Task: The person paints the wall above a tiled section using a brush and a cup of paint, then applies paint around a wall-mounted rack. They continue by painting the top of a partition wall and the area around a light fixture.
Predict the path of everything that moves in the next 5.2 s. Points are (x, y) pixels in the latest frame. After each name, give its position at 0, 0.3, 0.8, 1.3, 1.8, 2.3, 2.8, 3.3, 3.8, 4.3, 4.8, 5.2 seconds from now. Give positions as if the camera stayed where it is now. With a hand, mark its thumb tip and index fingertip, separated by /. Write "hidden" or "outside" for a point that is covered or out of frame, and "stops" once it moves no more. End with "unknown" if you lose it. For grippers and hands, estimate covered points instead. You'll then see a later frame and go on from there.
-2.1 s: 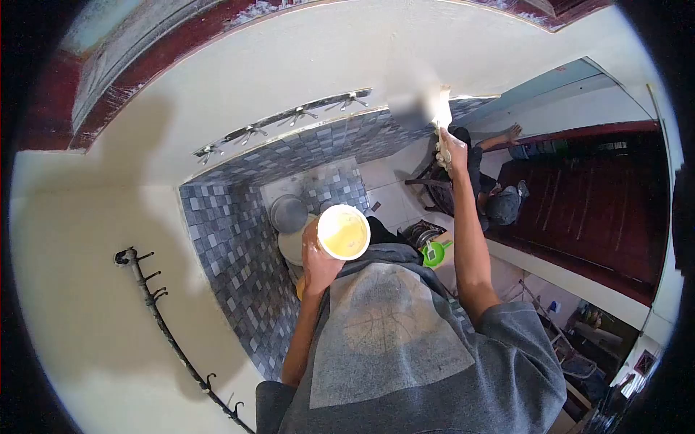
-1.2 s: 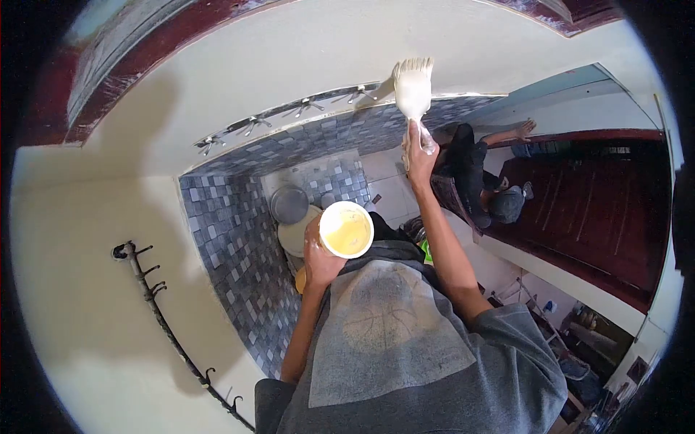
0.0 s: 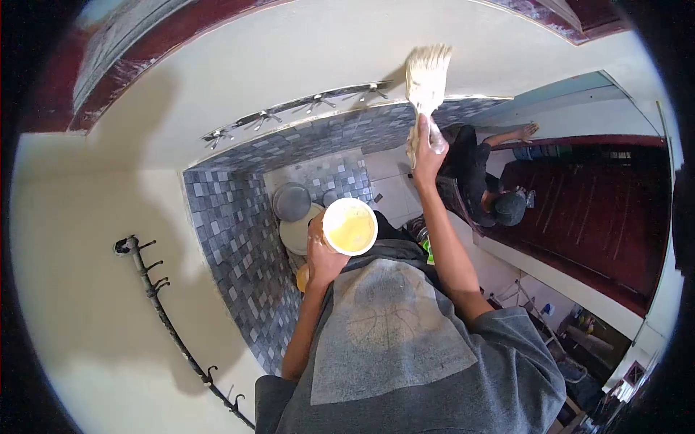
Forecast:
paint-covered brush: (426, 92) (411, 115) (449, 91) (416, 230) (368, 227) (369, 217) (364, 212) (378, 209) (385, 226) (366, 235) (358, 230) (352, 223)
plastic cup of paint: (350, 227) (344, 225) (350, 227) (335, 228) (322, 230) (321, 222) (318, 228) (314, 227) (321, 235) (333, 242) (329, 237) (325, 231)
left hand: (355, 238)/(330, 210) (349, 238)/(323, 212) (356, 241)/(333, 213) (339, 238)/(322, 204) (315, 246)/(315, 198) (313, 238)/(318, 190) (313, 240)/(311, 199) (316, 239)/(312, 202) (321, 250)/(319, 209) (326, 258)/(329, 213) (322, 257)/(325, 209) (319, 250)/(320, 203)
right hand: (423, 119)/(416, 117) (411, 137)/(410, 141) (455, 115)/(447, 121) (470, 239)/(463, 222) (428, 241)/(416, 223) (417, 240)/(412, 219) (405, 222)/(405, 219) (406, 216)/(408, 210) (410, 229)/(412, 223) (402, 249)/(407, 234) (392, 239)/(399, 220) (382, 230)/(396, 215)

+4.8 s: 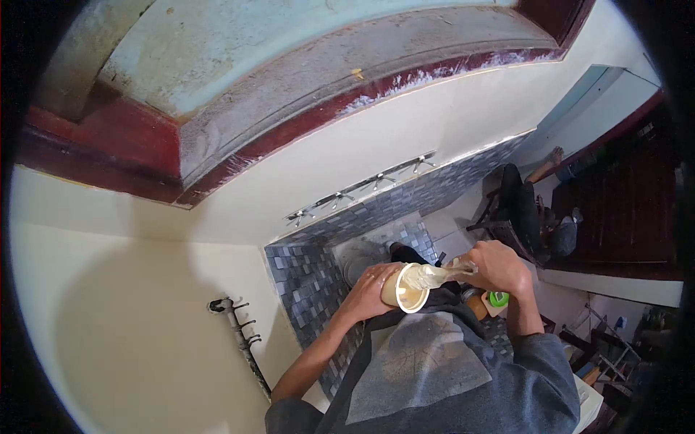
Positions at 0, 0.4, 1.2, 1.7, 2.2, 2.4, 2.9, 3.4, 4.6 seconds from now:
paint-covered brush: (430, 277) (425, 272) (423, 270) (425, 274) (458, 261) (468, 266) (485, 260) (492, 263) (453, 178)
plastic cup of paint: (407, 288) (404, 283) (403, 283) (404, 284) (416, 273) (427, 271) (440, 268) (426, 266) (419, 275)
left hand: (403, 305)/(402, 265) (400, 300)/(397, 261) (399, 299)/(396, 260) (400, 300)/(397, 262) (413, 285)/(403, 253) (427, 281)/(416, 251) (439, 279)/(426, 253) (429, 276)/(407, 255) (426, 281)/(399, 264)
right hand: (458, 279)/(461, 264) (449, 273)/(459, 260) (450, 271)/(458, 257) (453, 271)/(457, 263) (488, 264)/(494, 256) (501, 271)/(506, 258) (519, 270)/(519, 256) (533, 272)/(529, 261) (472, 195)/(469, 205)

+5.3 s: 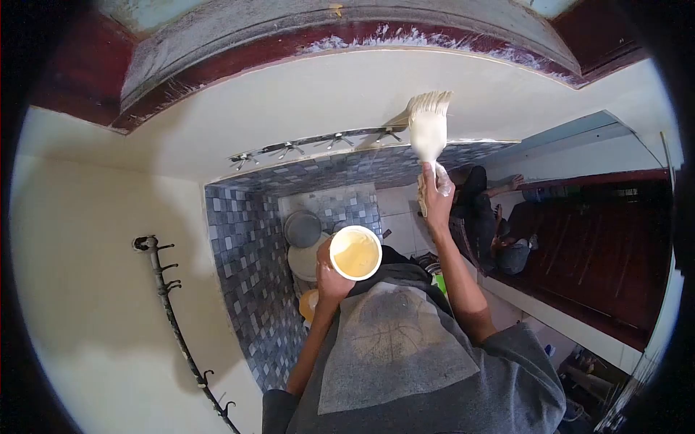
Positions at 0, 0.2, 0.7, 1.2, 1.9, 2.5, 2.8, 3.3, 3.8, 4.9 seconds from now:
paint-covered brush: (428, 138) (428, 145) (470, 128) (442, 147) (436, 136) (406, 156) (439, 122) (421, 134) (402, 153) (404, 146)
left hand: (362, 261)/(340, 238) (365, 261)/(347, 240) (369, 264)/(354, 243) (363, 264)/(341, 239) (370, 265)/(354, 241) (371, 268)/(347, 238) (374, 269)/(354, 240) (365, 266)/(340, 240) (368, 267)/(346, 240) (371, 261)/(359, 242)
right hand: (426, 165)/(420, 164) (427, 172)/(421, 176) (476, 161)/(462, 160) (440, 170)/(431, 173) (445, 164)/(430, 169) (419, 186)/(408, 196) (440, 169)/(432, 158) (431, 180)/(418, 169) (411, 187)/(400, 191) (414, 180)/(410, 173)

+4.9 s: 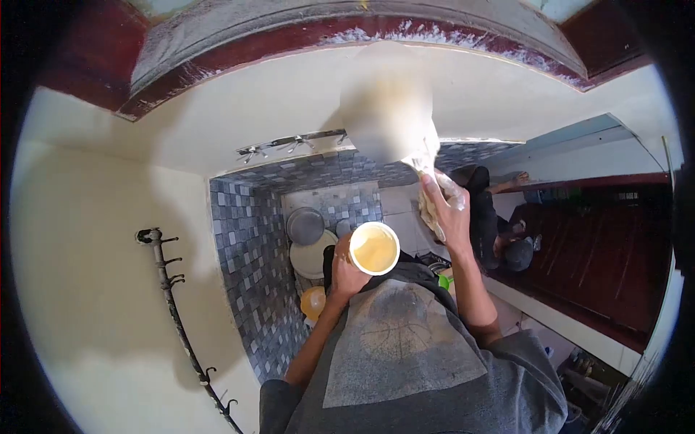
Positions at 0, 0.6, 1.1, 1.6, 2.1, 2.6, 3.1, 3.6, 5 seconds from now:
paint-covered brush: (417, 141) (446, 113) (269, 161) (408, 135) (401, 137) (398, 154) (419, 206) (404, 242) (422, 158)
plastic cup of paint: (374, 248) (357, 250) (358, 245) (359, 240) (354, 245) (355, 246) (346, 244) (355, 250) (362, 252)
left hand: (380, 257)/(368, 238) (369, 263)/(351, 238) unknown
right hand: (427, 175)/(423, 169) (451, 137)/(419, 148) (289, 189)/(283, 219) (416, 159)/(409, 171) (400, 170)/(391, 181) (410, 175)/(399, 189) (442, 233)/(444, 233) (437, 262)/(442, 252) (447, 186)/(451, 201)

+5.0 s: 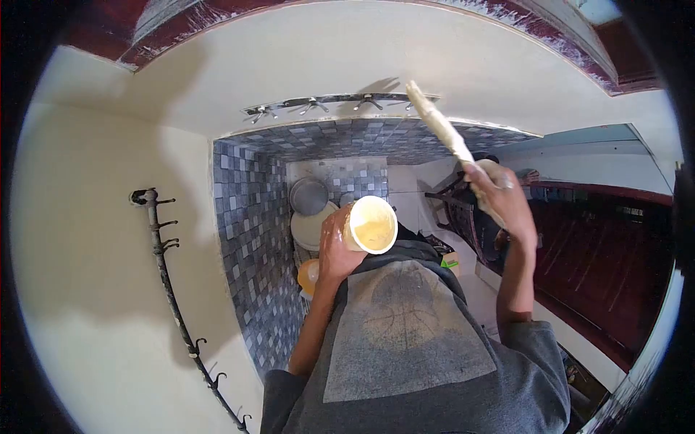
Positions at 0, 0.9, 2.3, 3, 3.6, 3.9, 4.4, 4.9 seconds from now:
paint-covered brush: (445, 132) (464, 95) (379, 130) (396, 125) (428, 98) (380, 118) (390, 109) (388, 89)
plastic cup of paint: (370, 226) (371, 227) (370, 226) (342, 201) (335, 193) (327, 182) (332, 179) (342, 178)
left hand: (374, 238)/(351, 205) (377, 240)/(356, 209) (374, 238)/(354, 208) (347, 218)/(327, 182) (342, 208)/(327, 179) (335, 197)/(314, 168) (343, 194)/(321, 164) (351, 196)/(330, 166)
right hand: (469, 165)/(472, 182) (461, 142)/(458, 145) (386, 155)/(388, 161) (402, 167)/(405, 169) (423, 148)/(431, 148) (391, 150)/(393, 154) (403, 135)/(407, 141) (405, 121)/(406, 126)

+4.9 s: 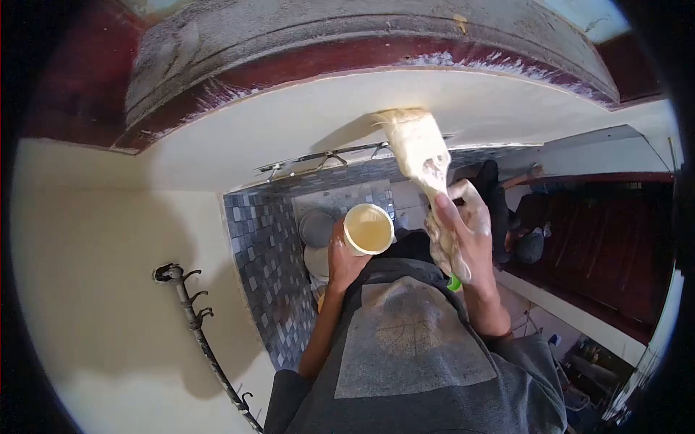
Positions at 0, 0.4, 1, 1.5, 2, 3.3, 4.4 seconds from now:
paint-covered brush: (424, 158) (406, 203) (430, 169) (409, 193) (391, 232) (409, 242) (426, 252)
plastic cup of paint: (368, 229) (365, 232) (356, 235) (349, 231) (331, 229) (354, 238) (375, 249)
left hand: (378, 244)/(354, 218) (375, 246)/(351, 220) (367, 250)/(341, 224) (359, 247)/(333, 220) (345, 241)/(324, 215) (353, 248)/(334, 218) (373, 260)/(365, 225)
right hand: (445, 194)/(443, 194) (427, 240)/(434, 239) (437, 216)/(441, 207) (429, 234)/(434, 233) (428, 256)/(438, 247) (453, 260)/(459, 243) (487, 269)/(467, 248)

